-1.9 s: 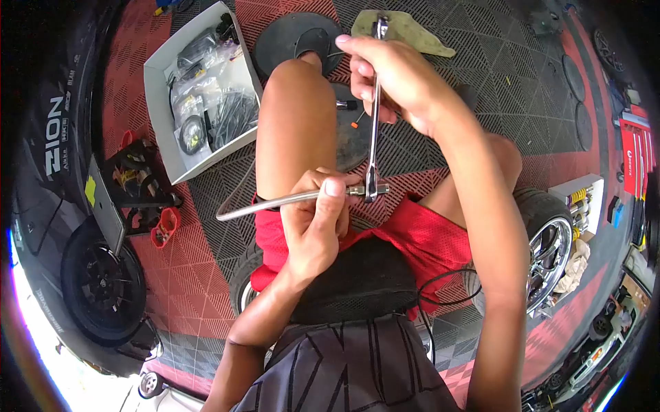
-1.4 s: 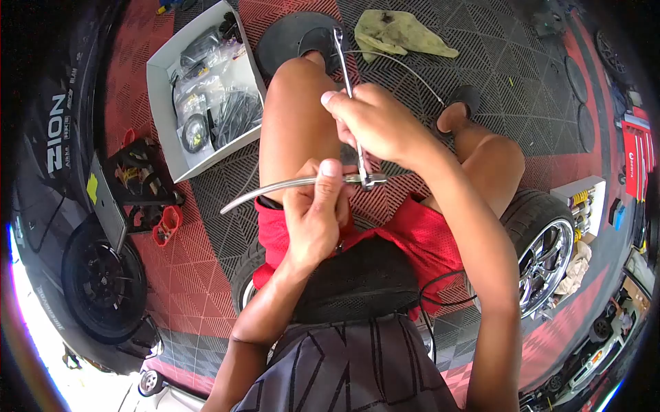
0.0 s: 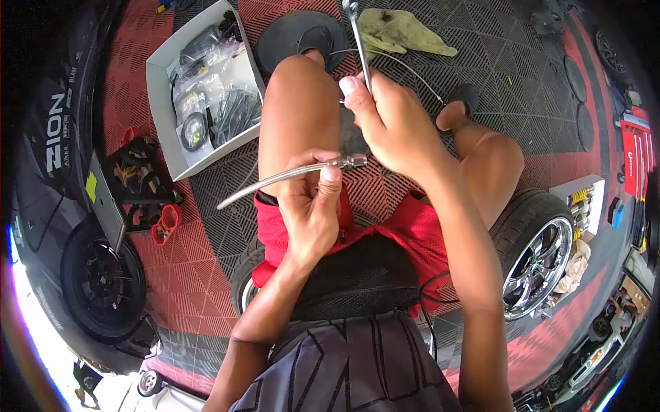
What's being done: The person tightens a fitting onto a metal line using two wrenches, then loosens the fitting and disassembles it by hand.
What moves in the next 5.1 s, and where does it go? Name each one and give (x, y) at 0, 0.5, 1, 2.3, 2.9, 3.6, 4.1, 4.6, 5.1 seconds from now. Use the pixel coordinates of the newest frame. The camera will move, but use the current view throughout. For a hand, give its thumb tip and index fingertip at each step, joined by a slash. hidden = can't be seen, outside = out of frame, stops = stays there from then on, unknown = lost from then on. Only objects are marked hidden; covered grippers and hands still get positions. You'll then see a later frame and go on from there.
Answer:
braided metal line with fitting: (270, 180) (273, 175) (276, 183) (320, 182) (362, 154) (357, 164) (356, 167) (358, 169) (366, 158)
larger chrome combination wrench: (366, 74) (397, 131) (394, 132) (404, 129) (429, 158) (408, 197) (446, 178) (442, 184) (443, 166)
smaller chrome combination wrench: hidden hidden hidden (276, 254) (324, 182) (331, 192) (324, 190) (329, 194) (331, 185)
left hand: (335, 167)/(333, 156) (335, 166)/(332, 151) (347, 184)/(337, 155) (253, 186)/(265, 178) (359, 166)/(351, 150) (360, 176)/(353, 161) (360, 179)/(349, 161) (353, 185)/(348, 167) (372, 188)/(360, 169)
right hand: (343, 87)/(351, 102) (364, 160)/(361, 145) (367, 159)/(362, 151) (388, 149)/(374, 149) (424, 177)/(414, 163) (410, 212)/(397, 210) (427, 193)/(417, 211) (463, 161)/(441, 189) (439, 182)/(441, 162)

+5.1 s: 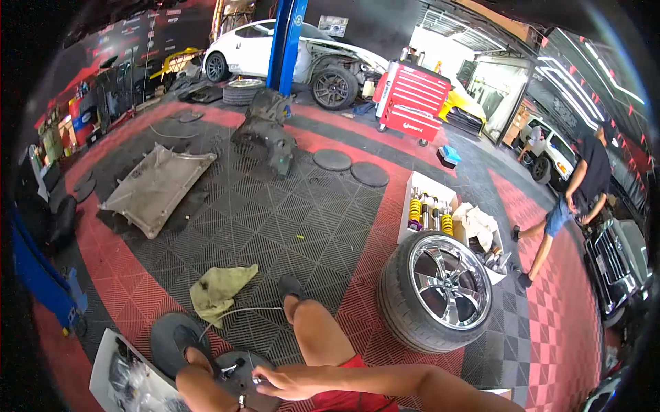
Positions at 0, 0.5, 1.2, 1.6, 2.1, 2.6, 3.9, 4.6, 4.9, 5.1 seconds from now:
braided metal line with fitting: (233, 402) (226, 397) (244, 398) (247, 402) outside outside outside outside outside outside
larger chrome combination wrench: (259, 379) (251, 378) (271, 366) (283, 403) (263, 411) outside outside outside (252, 403) outside
smaller chrome combination wrench: outside outside (235, 411) outside outside outside outside outside outside outside
left hand: (243, 411)/(238, 407) (229, 404)/(223, 399) (242, 404)/(232, 389) (250, 408)/(245, 398) outside outside outside outside outside outside
right hand: (260, 388)/(261, 376) (254, 382)/(250, 376) (300, 355)/(297, 351) (289, 405)/(278, 399) outside/(264, 409) outside outside outside (256, 410)/outside outside

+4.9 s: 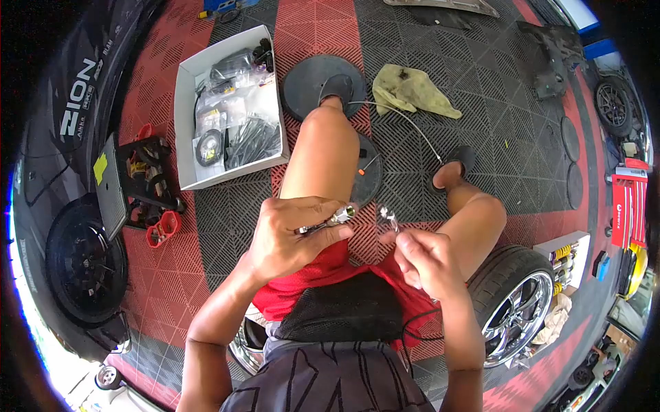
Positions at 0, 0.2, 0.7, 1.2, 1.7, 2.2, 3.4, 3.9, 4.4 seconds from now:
braided metal line with fitting: (335, 217) (350, 239) (347, 235) (343, 237) (347, 224) (275, 206) (270, 209) (270, 208) (325, 231)
larger chrome combination wrench: (396, 229) (370, 254) (368, 254) (364, 253) (368, 242) (389, 243) (387, 220) (415, 274) (390, 250)
smaller chrome combination wrench: (303, 231) (320, 244) (313, 241) (310, 242) (292, 230) (276, 219) (281, 219) (331, 220) (303, 272)
left hand: (350, 236)/(348, 213) (356, 250)/(360, 227) (353, 252)/(355, 233) (348, 248)/(353, 232) (348, 237)/(350, 214) (359, 235)/(361, 214) (364, 226)/(356, 214) (362, 214)/(354, 191) (273, 223)/(283, 232)
right hand: (395, 243)/(382, 246) (381, 255)/(364, 270) (380, 260)/(362, 278) (371, 259)/(360, 276) (377, 245)/(363, 257) (387, 254)/(380, 236) (381, 230)/(380, 202) (384, 206)/(380, 195) (373, 214)/(362, 205)

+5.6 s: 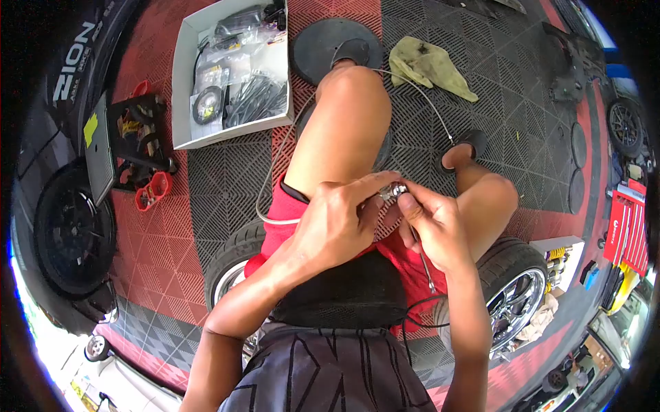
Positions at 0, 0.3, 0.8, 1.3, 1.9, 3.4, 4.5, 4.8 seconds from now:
braided metal line with fitting: (262, 196) (308, 156) (389, 218) (392, 217) (395, 208) (411, 200) (394, 201) (396, 201)
larger chrome combination wrench: (418, 242) (456, 239) (478, 219) (479, 224) (480, 221) (476, 219) (474, 209) (475, 208)
smaller chrome combination wrench: (353, 244) (361, 243) (413, 210) (414, 211) (436, 237) (469, 221) (467, 213) (469, 213)
left hand: (371, 202)/(390, 175) (422, 199)/(445, 181) (459, 190)/(470, 170) (461, 189)/(468, 174) (467, 171)/(466, 175) (468, 167)/(462, 181) (473, 162)/(468, 174) (469, 161)/(466, 174)
right hand: (401, 197)/(388, 181) (443, 201)/(429, 206) (485, 229)/(492, 227) (405, 227)/(407, 225) (444, 257)/(436, 261) (475, 244)/(472, 250) (472, 240)/(476, 221) (475, 240)/(477, 223)

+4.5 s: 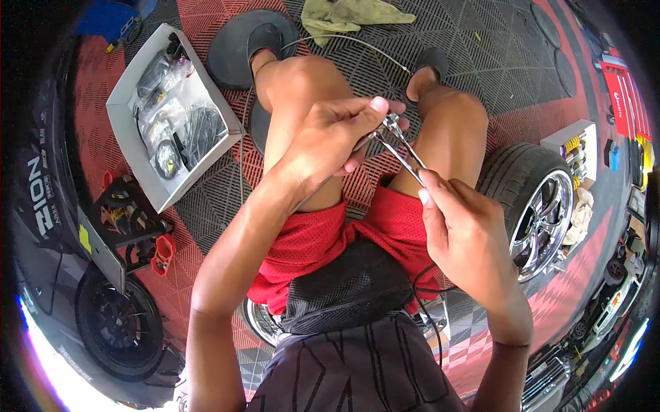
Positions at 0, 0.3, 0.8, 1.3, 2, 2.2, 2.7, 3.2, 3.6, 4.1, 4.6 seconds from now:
braided metal line with fitting: (309, 196) (312, 194) (310, 194) (307, 194) (311, 196) (307, 200) (308, 197) (304, 200) (308, 197) (246, 162) (250, 165)
larger chrome combination wrench: (416, 158) (415, 157) (415, 156) (412, 156) (413, 155) (415, 162) (413, 162) (416, 173) (419, 171) (417, 165) (426, 184)
smaller chrome combination wrench: (408, 168) (410, 167) (409, 161) (406, 163) (409, 165) (412, 167) (412, 168) (410, 195) (403, 153) (398, 154) (412, 137)
left hand: (384, 99)/(397, 113) (380, 100)/(394, 114) (384, 102)/(396, 116) (383, 101)/(394, 117) (384, 102)/(396, 114) (382, 102)/(396, 117) (382, 102)/(394, 117) (377, 103)/(390, 115) (367, 110)/(387, 120) (382, 148)/(377, 122) (376, 144)/(367, 129)
right hand: (429, 200)/(426, 172) (433, 199)/(427, 175) (432, 198)/(427, 171) (422, 193)/(420, 169) (422, 193)/(424, 162) (435, 204)/(430, 178) (425, 198)/(429, 174) (424, 218)/(443, 216) (400, 172)/(419, 162) (411, 173)/(421, 162) (419, 160)/(415, 160)

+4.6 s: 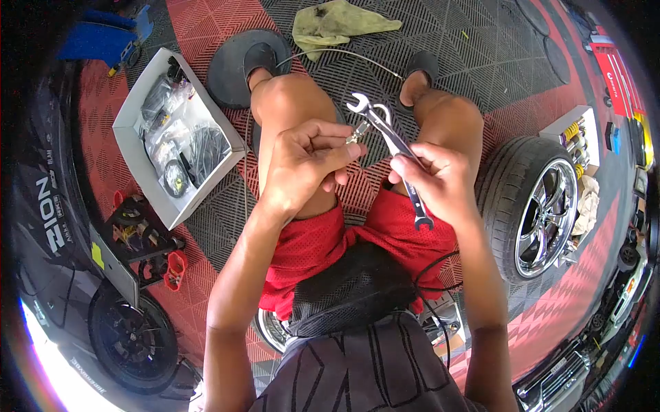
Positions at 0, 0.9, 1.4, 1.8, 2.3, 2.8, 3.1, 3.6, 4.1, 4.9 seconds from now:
braided metal line with fitting: (246, 175) (303, 208) (305, 206) (247, 173) (331, 194) (318, 197) (320, 197) (242, 194) (249, 187) (245, 196)
larger chrome combination wrench: (409, 180) (415, 180) (414, 191) (396, 162) (417, 190) (409, 183) (407, 182) (401, 186) (406, 187) (400, 189)
smaller chrome combination wrench: (392, 137) (389, 137) (385, 141) (394, 143) (429, 186) (410, 157) (401, 151) (401, 165) (407, 174) (399, 174)
left hand: (356, 147)/(349, 134) (360, 145)/(365, 129) (357, 146)/(367, 124) (366, 133)/(370, 140) (371, 131)/(381, 138) (364, 129)/(374, 136) (359, 120)/(374, 137) (370, 135)/(374, 139) (379, 161)/(380, 138) (388, 170)/(371, 139)
right hand: (400, 158)/(397, 158) (401, 155)/(393, 168) (399, 159)/(393, 179) (397, 165)/(412, 179) (454, 197)/(457, 192) (433, 161)/(443, 163) (422, 151)/(434, 149) (421, 181)/(435, 185) (430, 202)/(435, 185) (416, 198)/(421, 185)

